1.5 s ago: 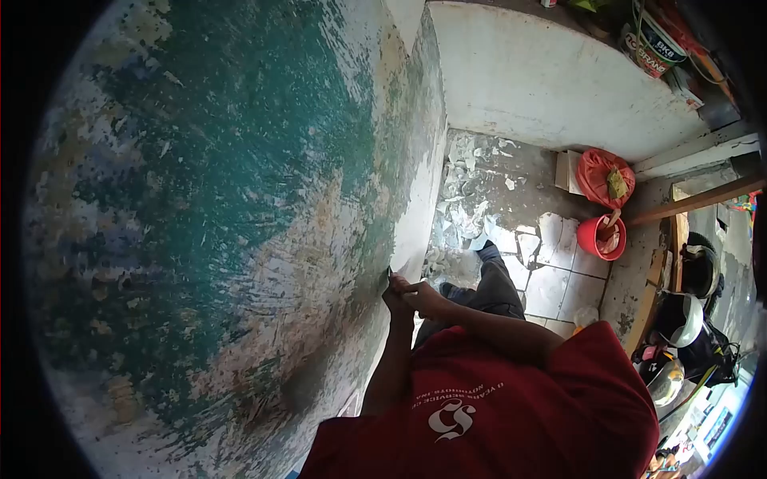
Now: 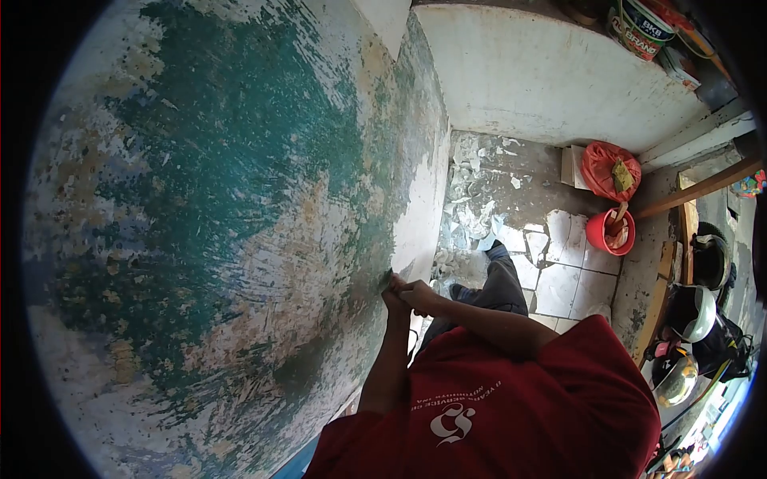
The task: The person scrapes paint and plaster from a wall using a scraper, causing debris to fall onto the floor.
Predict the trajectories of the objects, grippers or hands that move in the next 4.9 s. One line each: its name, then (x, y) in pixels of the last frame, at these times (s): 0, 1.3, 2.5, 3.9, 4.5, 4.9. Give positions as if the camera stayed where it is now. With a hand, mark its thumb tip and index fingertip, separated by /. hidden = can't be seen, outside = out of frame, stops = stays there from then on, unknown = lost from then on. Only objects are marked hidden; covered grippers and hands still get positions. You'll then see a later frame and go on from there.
metal paint scraper: (391, 275) (393, 280) (390, 277) (392, 264) (390, 258) (397, 256)
left hand: (393, 279)/(392, 279) (399, 284)/(400, 279) (394, 280)/(394, 281) (393, 268)/(395, 275) (393, 263)/(398, 271) (395, 256)/(398, 265)
right hand: (406, 294)/(398, 296) (413, 299)/(403, 300) (405, 294)/(398, 297) (407, 275)/(399, 280) (410, 267)/(404, 278) (405, 266)/(403, 277)

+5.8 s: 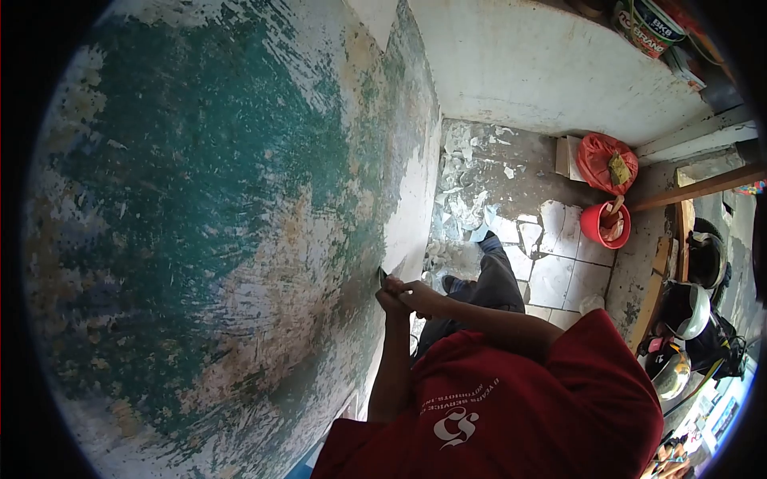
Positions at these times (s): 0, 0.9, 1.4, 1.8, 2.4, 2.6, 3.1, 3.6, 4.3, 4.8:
right hand: (404, 293)/(391, 289) (395, 284)/(391, 291) (394, 283)/(399, 298) (402, 292)/(398, 301) (396, 287)/(410, 302) (395, 295)/(396, 303) (399, 295)/(395, 301) (400, 293)/(388, 289) stops

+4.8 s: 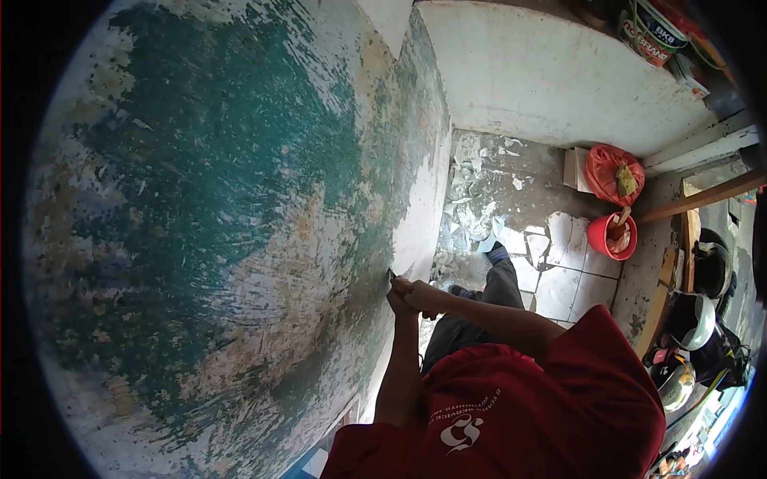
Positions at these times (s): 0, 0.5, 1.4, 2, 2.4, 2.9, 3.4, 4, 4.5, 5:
metal paint scraper: (392, 277) (421, 299) (390, 245) (391, 234) (394, 230) (394, 234) (394, 235) (394, 232) (393, 240) (394, 242)
left hand: (395, 279)/(396, 289) (417, 294)/(424, 291) (398, 246)/(402, 249) (401, 239)/(402, 243) (404, 232)/(404, 234) (402, 237)/(402, 241) (402, 237)/(406, 242) (400, 237)/(403, 238) (401, 249)/(402, 251) (402, 250)/(406, 252)
right hand: (410, 294)/(400, 293) (434, 317)/(431, 314) (403, 253)/(404, 264) (410, 239)/(410, 248) (410, 232)/(417, 245) (412, 242)/(406, 248) (411, 244)/(406, 249) (413, 243)/(406, 246) (413, 247)/(408, 254) (411, 249)/(405, 249)

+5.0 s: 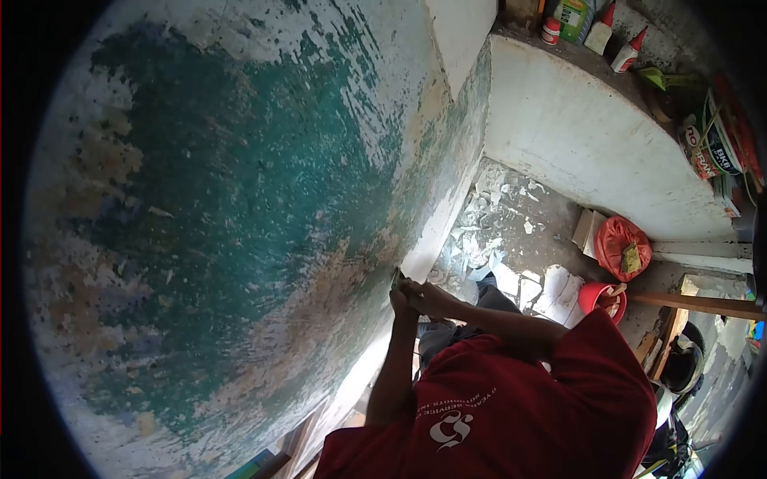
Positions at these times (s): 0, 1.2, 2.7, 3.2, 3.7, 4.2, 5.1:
metal paint scraper: (398, 277) (403, 267) (406, 263) (408, 256) (416, 259) (404, 275) (395, 285)
left hand: (403, 280)/(406, 283) (408, 271)/(411, 275) (417, 273)/(417, 278) (414, 264)/(415, 268) (416, 264)/(418, 265) (404, 277)/(411, 279) (400, 288)/(398, 298)
right hand: (413, 297)/(408, 292) (410, 286)/(407, 286) (418, 282)/(410, 283) (418, 271)/(413, 274) (425, 271)/(420, 275) (424, 294)/(417, 290) (407, 303)/(409, 318)

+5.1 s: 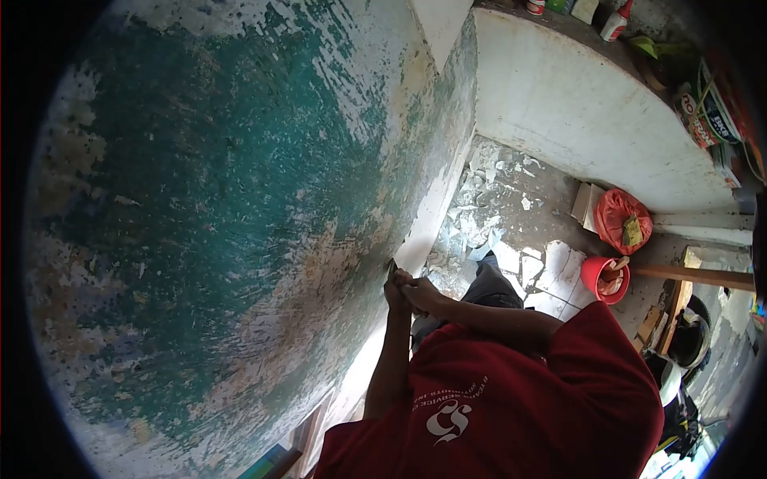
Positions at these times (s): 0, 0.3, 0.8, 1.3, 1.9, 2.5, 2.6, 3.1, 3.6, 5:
left hand: (398, 271)/(397, 281) (394, 272)/(396, 282) (396, 262)/(399, 271) (400, 262)/(401, 271) (409, 274)/(412, 275) (408, 260)/(413, 263) (409, 260)/(415, 261) (393, 276)/(395, 286) (391, 277)/(394, 286) (396, 276)/(400, 269)
right hand: (405, 286)/(409, 302) (402, 286)/(399, 298) (409, 282)/(405, 287) (404, 271)/(405, 286) (404, 275)/(400, 278) (419, 269)/(416, 278) (418, 269)/(412, 275) (403, 290)/(401, 299) (403, 293)/(400, 303) (410, 295)/(402, 296)

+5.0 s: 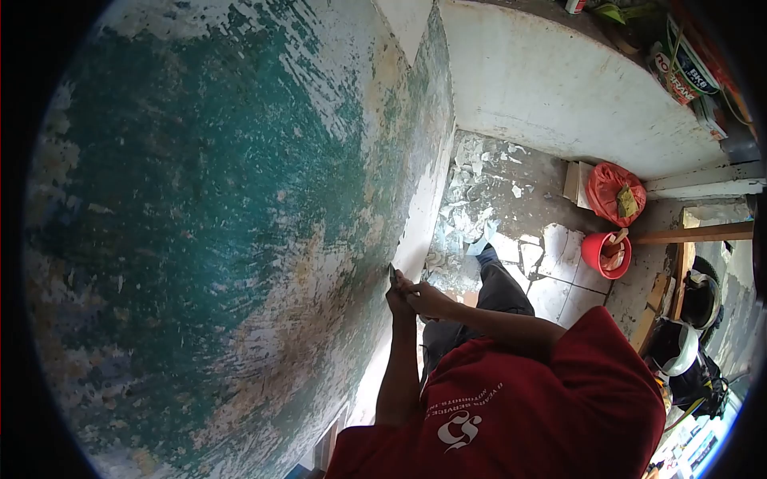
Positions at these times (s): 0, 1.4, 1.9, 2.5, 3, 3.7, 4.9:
metal paint scraper: (393, 275) (395, 263) (400, 252) (399, 254) (403, 249) (404, 248) (411, 230)
left hand: (395, 279)/(398, 271) (396, 268)/(403, 269) (396, 257)/(399, 256) (405, 260)/(410, 261) (408, 260)/(410, 263) (411, 261)/(411, 264) (416, 242)/(415, 244)
right hand: (411, 295)/(404, 298) (411, 277)/(407, 284) (408, 274)/(401, 270) (415, 270)/(406, 265) (415, 266)/(406, 264) (424, 266)/(413, 264) (424, 242)/(415, 242)

